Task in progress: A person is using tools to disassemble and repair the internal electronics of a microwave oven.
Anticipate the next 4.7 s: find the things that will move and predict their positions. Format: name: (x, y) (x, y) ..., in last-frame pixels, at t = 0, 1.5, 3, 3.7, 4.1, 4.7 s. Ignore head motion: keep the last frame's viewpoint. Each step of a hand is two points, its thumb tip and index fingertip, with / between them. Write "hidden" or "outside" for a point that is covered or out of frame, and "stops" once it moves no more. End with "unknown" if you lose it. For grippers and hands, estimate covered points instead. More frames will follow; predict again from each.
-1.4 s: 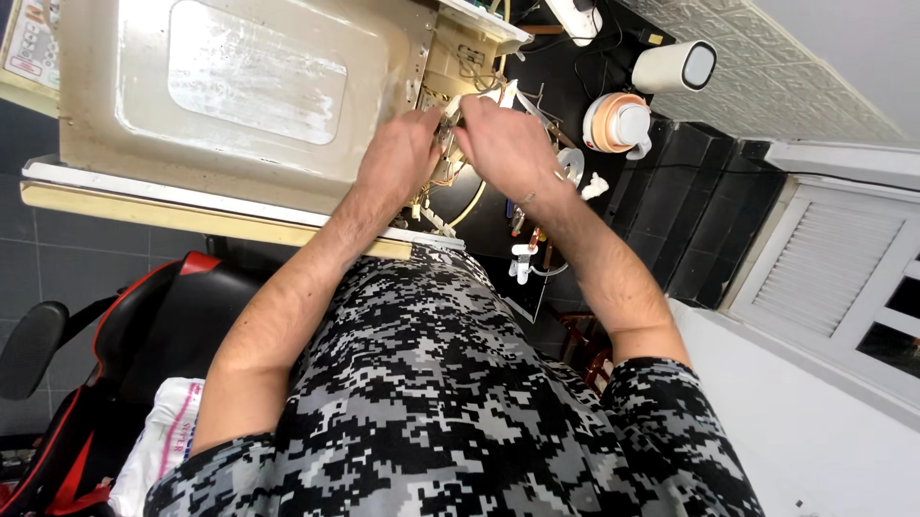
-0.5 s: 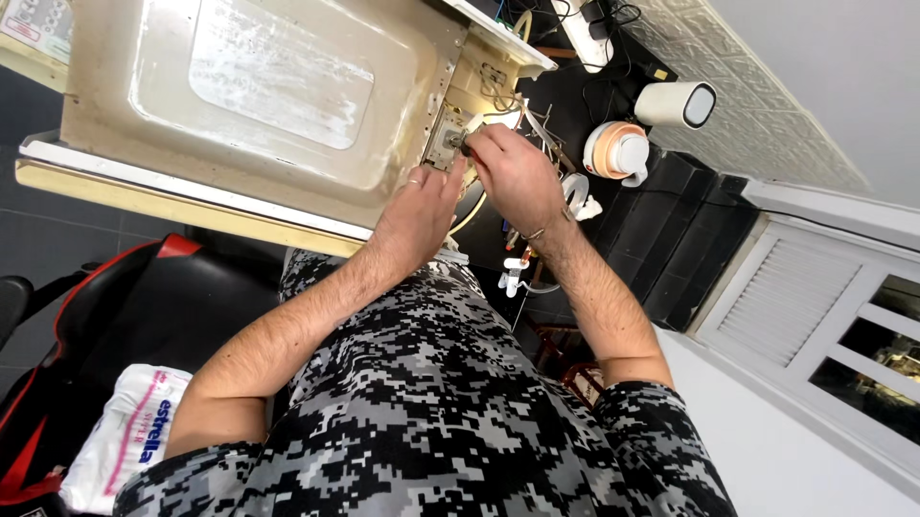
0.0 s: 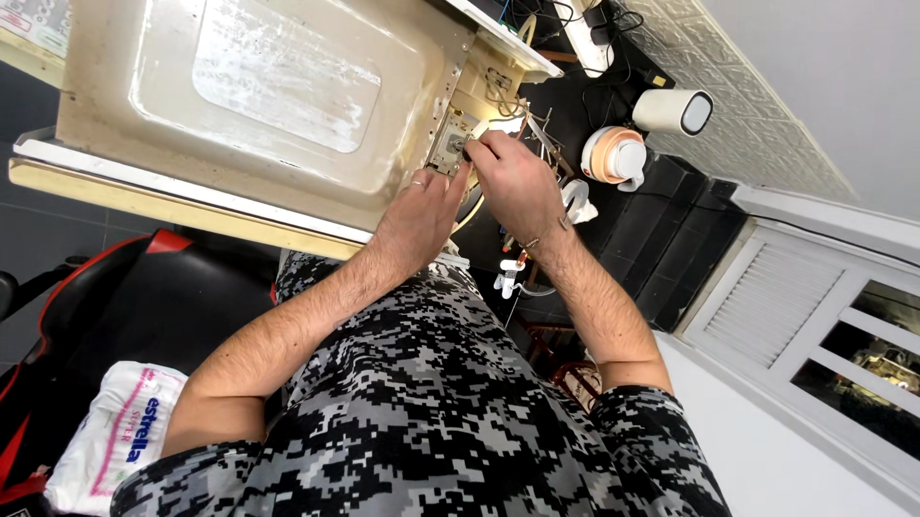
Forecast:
left hand: (454, 224)/(463, 169) (445, 229)/(461, 183) (444, 220)/(458, 189) stops
right hand: (478, 160)/(470, 151) (459, 159)/(485, 149) (457, 145)/(468, 122) (452, 146)/(462, 135) (460, 142)/(459, 119) (462, 145)/(468, 126)

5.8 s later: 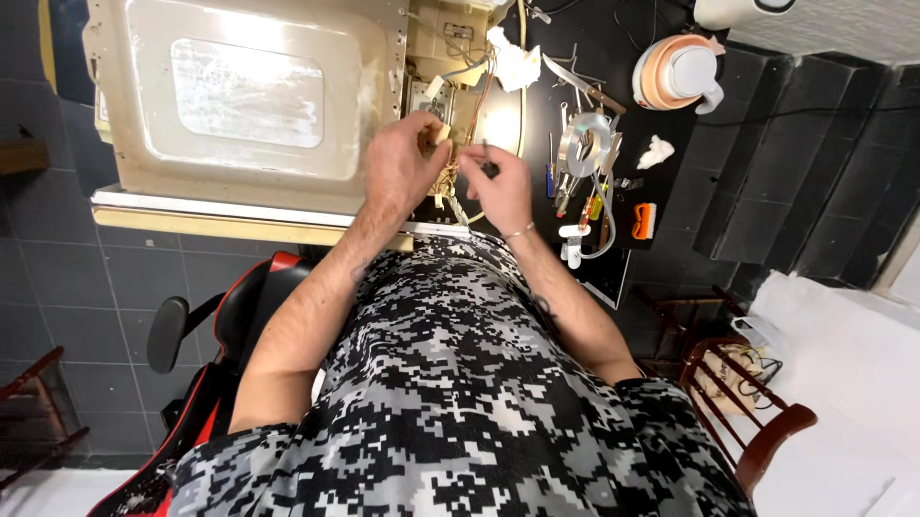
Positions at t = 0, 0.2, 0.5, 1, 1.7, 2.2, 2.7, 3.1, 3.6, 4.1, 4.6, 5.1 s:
small red and black screwdriver: (486, 165) (470, 165) (468, 161) (459, 167) (460, 165) (460, 163) (460, 157) (460, 156) (471, 180) (467, 216) (467, 217) hidden
left hand: (450, 148)/(440, 132) (442, 146)/(432, 135) (446, 145)/(433, 132) (434, 148)/(433, 135) (430, 148)/(431, 139) (428, 146)/(432, 138) (426, 146)/(431, 139) (428, 148)/(433, 139) (425, 75)/(423, 65) (438, 81)/(431, 71) (437, 76)/(445, 66) (437, 79)/(443, 72)
right hand: (463, 163)/(462, 154) (445, 162)/(447, 148) (442, 162)/(447, 145) (442, 156)/(438, 151) (437, 154)/(438, 152) (436, 149)/(440, 146) (435, 144)/(436, 138) (434, 144)/(437, 139) (443, 169)/(448, 161) (439, 202)/(443, 198) (440, 200)/(441, 200) (408, 245)/(432, 205)

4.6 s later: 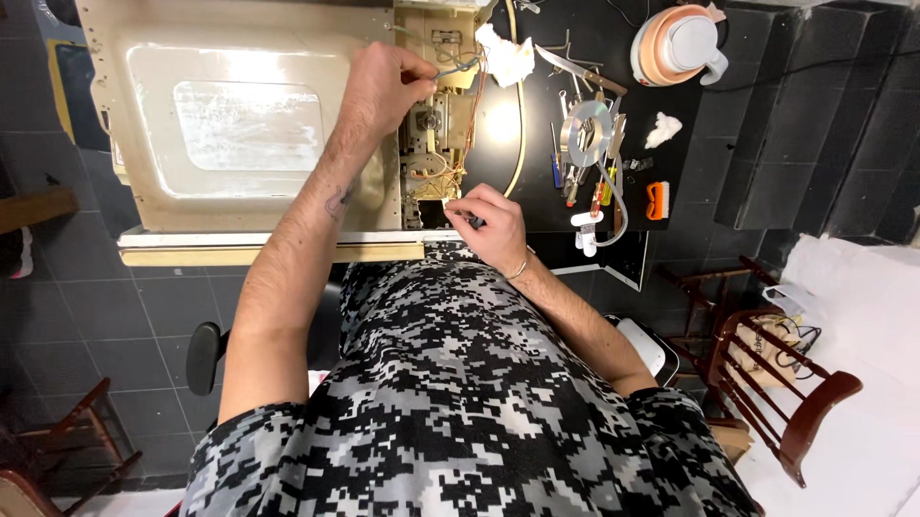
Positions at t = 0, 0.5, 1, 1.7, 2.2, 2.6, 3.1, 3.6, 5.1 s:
small red and black screwdriver: (474, 221) hidden hidden hidden hidden hidden hidden hidden (504, 177)
left hand: (431, 85)/(437, 75) (430, 89)/(436, 80) (428, 92)/(434, 86) (429, 98)/(432, 89) (437, 88)/(421, 111) (432, 107)/(425, 103) (429, 161)/(423, 89) (429, 163)/(428, 97) (419, 111)/(425, 66)
right hand: (446, 208)/(447, 207) (420, 255)/(439, 213) (421, 249)/(440, 214) (419, 248)/(437, 214) (418, 245)/(438, 210) (418, 246)/(437, 213) (420, 247)/(436, 216) (423, 248)/(438, 218) (504, 184)/(505, 171)

